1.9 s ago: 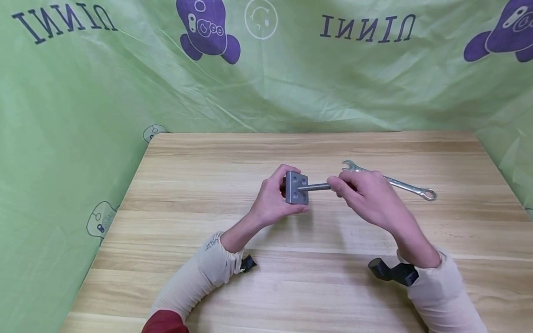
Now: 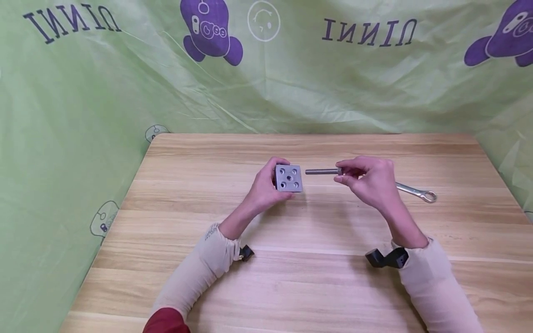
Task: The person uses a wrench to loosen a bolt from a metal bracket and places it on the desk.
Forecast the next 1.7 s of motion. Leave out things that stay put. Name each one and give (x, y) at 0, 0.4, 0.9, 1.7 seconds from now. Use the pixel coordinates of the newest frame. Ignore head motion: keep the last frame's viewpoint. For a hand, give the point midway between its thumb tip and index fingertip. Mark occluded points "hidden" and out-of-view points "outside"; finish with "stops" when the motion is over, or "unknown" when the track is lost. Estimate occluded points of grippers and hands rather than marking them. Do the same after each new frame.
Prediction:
square metal bracket with holes: (288, 179) (282, 174) (272, 172) (270, 174)
steel hex bolt: (325, 172) (321, 174) (312, 176) (304, 175)
left hand: (292, 181) (285, 177) (274, 175) (270, 179)
right hand: (339, 171) (331, 174) (321, 175) (314, 176)

